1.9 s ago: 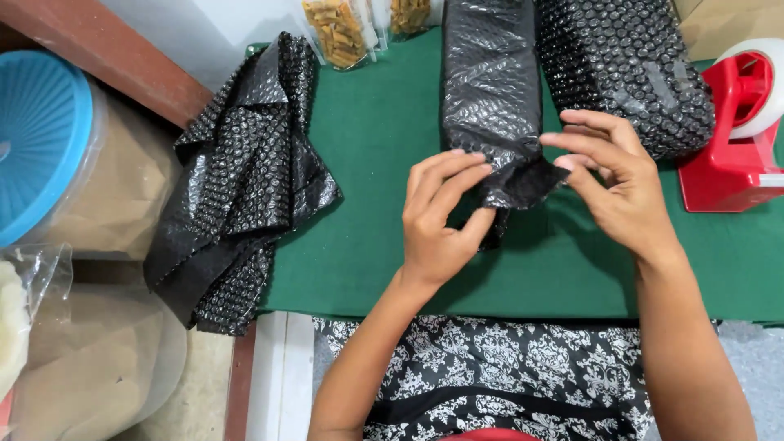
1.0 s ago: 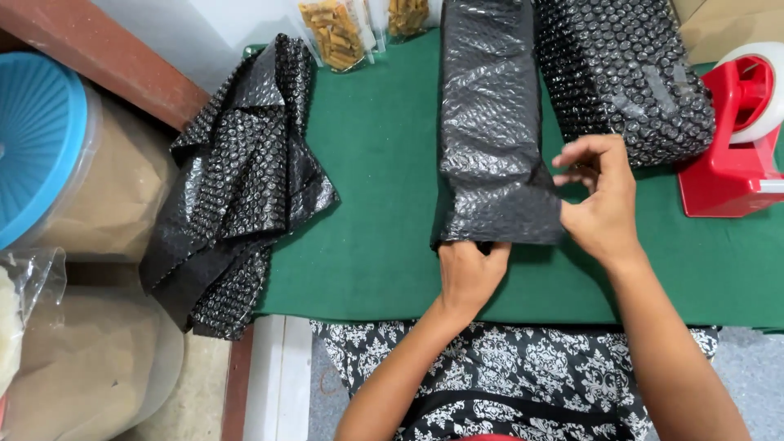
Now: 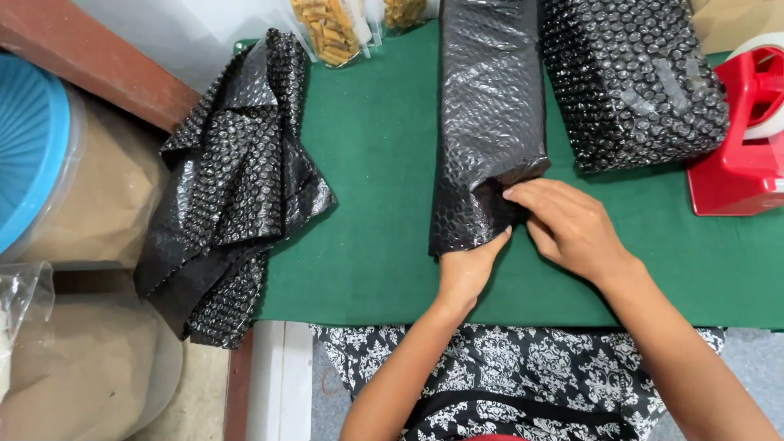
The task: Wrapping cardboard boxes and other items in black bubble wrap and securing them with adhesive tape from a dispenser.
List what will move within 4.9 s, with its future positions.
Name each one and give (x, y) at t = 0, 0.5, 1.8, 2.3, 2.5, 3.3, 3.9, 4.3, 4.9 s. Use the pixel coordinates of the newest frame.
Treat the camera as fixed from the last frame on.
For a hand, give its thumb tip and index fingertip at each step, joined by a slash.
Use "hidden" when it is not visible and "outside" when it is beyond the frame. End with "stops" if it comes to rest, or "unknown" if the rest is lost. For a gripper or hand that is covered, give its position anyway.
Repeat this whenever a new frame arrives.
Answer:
long box wrapped in smooth black bubble wrap: (491, 93) (492, 99) (522, 103) (521, 104) (520, 107) (476, 129) (480, 119) stops
left hand: (505, 223)/(480, 203) (541, 254)/(521, 221) (467, 173)/(476, 140) (519, 273)/(506, 184) (506, 261)/(494, 208) (505, 272)/(509, 217) (506, 247)/(508, 228) (523, 249)/(520, 252) (526, 257)/(529, 229)
right hand: (533, 204)/(506, 196) (573, 201)/(541, 200) (514, 204)/(522, 156) (550, 235)/(555, 162) (544, 233)/(554, 153) (539, 214)/(552, 149) (537, 244)/(561, 234) (578, 245)/(579, 239) (541, 225)/(528, 208)

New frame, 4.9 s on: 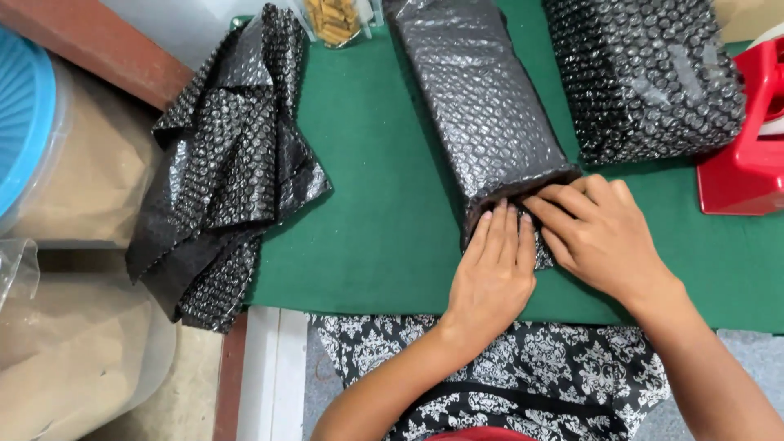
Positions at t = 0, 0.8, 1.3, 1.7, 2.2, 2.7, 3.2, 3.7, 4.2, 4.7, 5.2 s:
long box wrapped in smooth black bubble wrap: (480, 104) (507, 89) (505, 101) (510, 109) (519, 112) (515, 106) (522, 109) (531, 112) stops
left hand: (522, 247)/(527, 219) (485, 181)/(450, 101) (456, 154)/(456, 129) outside outside outside outside (546, 11)/outside (486, 213)/(558, 178) (537, 270)/(548, 249) (541, 274)/(548, 260)
right hand: (540, 215)/(527, 197) (532, 184)/(542, 128) (537, 211)/(531, 156) (546, 216)/(537, 170) (549, 216)/(540, 168) (556, 221)/(565, 161) (583, 227)/(576, 171) (533, 221)/(535, 152) (560, 238)/(606, 150) (555, 234)/(578, 190) (560, 238)/(631, 146)

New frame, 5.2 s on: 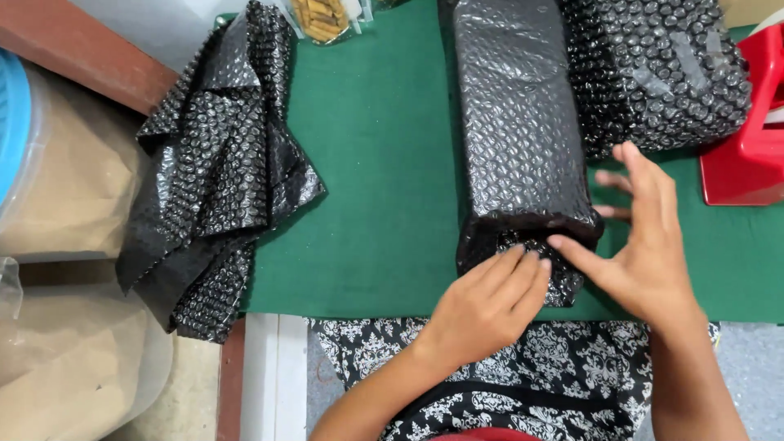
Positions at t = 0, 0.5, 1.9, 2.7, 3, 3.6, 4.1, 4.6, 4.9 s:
long box wrapped in smooth black bubble wrap: (521, 115) (508, 83) stops
left hand: (537, 282)/(544, 267) (524, 242)/(534, 202) (457, 207)/(485, 201) (472, 224)/(471, 233) (479, 237)/(487, 231) (544, 273)/(512, 217) (526, 239)/(516, 254) (519, 256)/(512, 252) (474, 203)/(475, 213)
right hand: (557, 242)/(627, 147) (550, 194)/(580, 132) (529, 223)/(506, 210) (607, 208)/(575, 208) (552, 214)/(533, 208) (535, 234)/(530, 215) (565, 228)/(541, 210) (548, 225)/(529, 199) (526, 217)/(525, 188)

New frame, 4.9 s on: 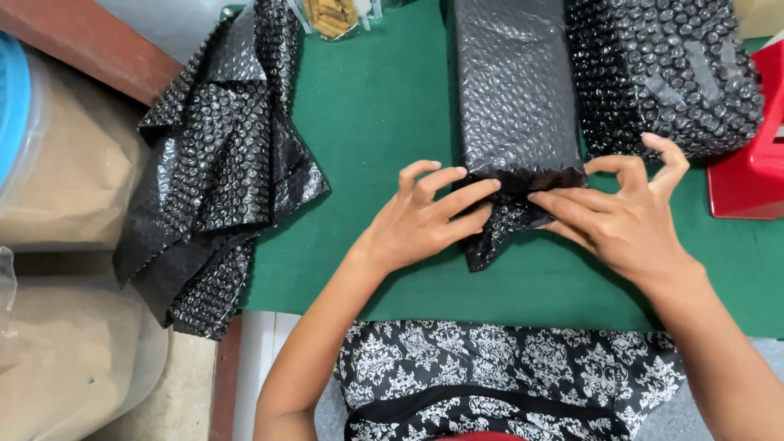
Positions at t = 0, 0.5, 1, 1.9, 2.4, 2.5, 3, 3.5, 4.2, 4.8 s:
left hand: (482, 205)/(483, 215) (462, 237)/(488, 207) (490, 231)/(483, 241) (488, 259)/(446, 214) (461, 273)/(479, 235) (460, 278)/(481, 233) (483, 224)/(470, 210) (435, 207)/(475, 211) (506, 197)/(470, 198) (491, 193)/(473, 202)
right hand: (534, 221)/(533, 191) (555, 220)/(540, 206) (567, 214)/(539, 209) (480, 224)/(474, 212) (493, 224)/(482, 210) (495, 229)/(483, 222) (536, 184)/(582, 110) (597, 223)/(567, 212) (530, 204)/(540, 194) (533, 192)/(559, 190)

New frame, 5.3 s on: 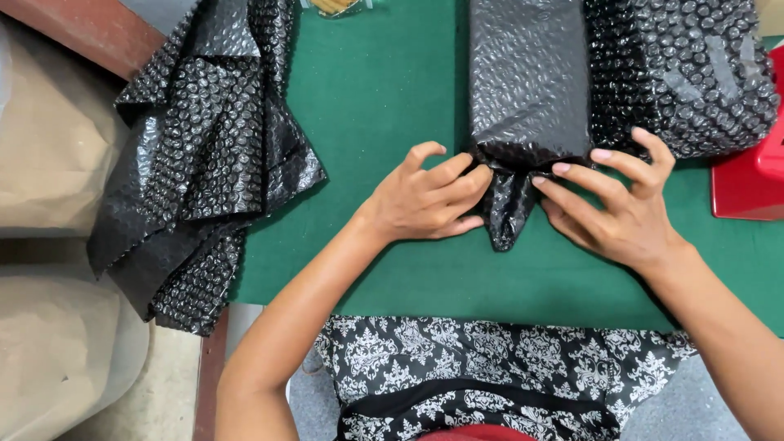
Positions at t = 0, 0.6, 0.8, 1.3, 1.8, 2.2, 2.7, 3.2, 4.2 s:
left hand: (490, 216)/(482, 180) (490, 188)/(488, 210) (503, 216)/(494, 201) (513, 194)/(501, 202) (539, 184)/(505, 188) (533, 153)/(530, 151) (545, 118)/(563, 111) (545, 171)/(551, 132) (552, 208)/(539, 229)
right hand: (540, 193)/(539, 183) (545, 220)/(542, 177) (561, 212)/(541, 182) (554, 207)/(549, 192) (545, 180)/(563, 176) (540, 172)/(550, 159) (549, 162)/(554, 153) (643, 161)/(657, 151) (559, 185)/(572, 181)

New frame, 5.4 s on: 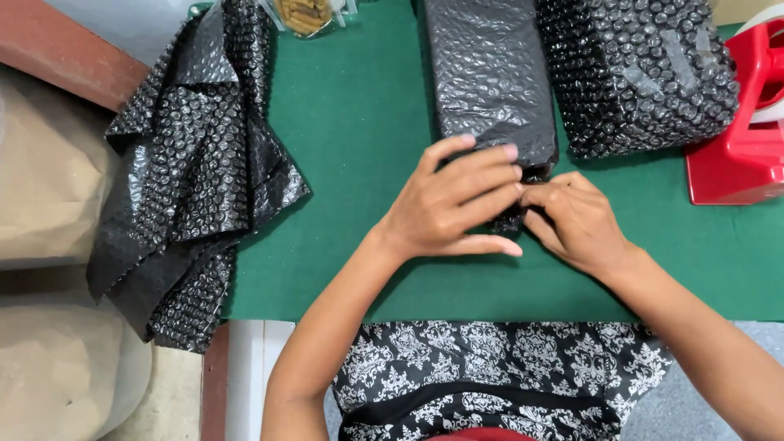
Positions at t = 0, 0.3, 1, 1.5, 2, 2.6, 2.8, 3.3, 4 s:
long box wrapped in smooth black bubble wrap: (488, 83) (493, 83) (483, 75) (482, 46) (486, 44) (485, 43) (486, 40) (489, 42) (482, 35)
left hand: (525, 252)/(524, 191) (517, 236)/(492, 188) (497, 174)/(481, 186) (496, 178)/(481, 170) (492, 159)/(478, 166) (486, 132)/(500, 97) (485, 130)/(494, 106) (479, 90)/(492, 45) (492, 166)/(491, 137)
right hand: (524, 208)/(522, 201) (532, 187)/(533, 177) (514, 157)/(528, 160) (517, 155)/(527, 153) (516, 150)/(529, 154) (508, 140)/(506, 119) (510, 142)/(504, 125) (515, 137)/(516, 90) (498, 158)/(513, 129)

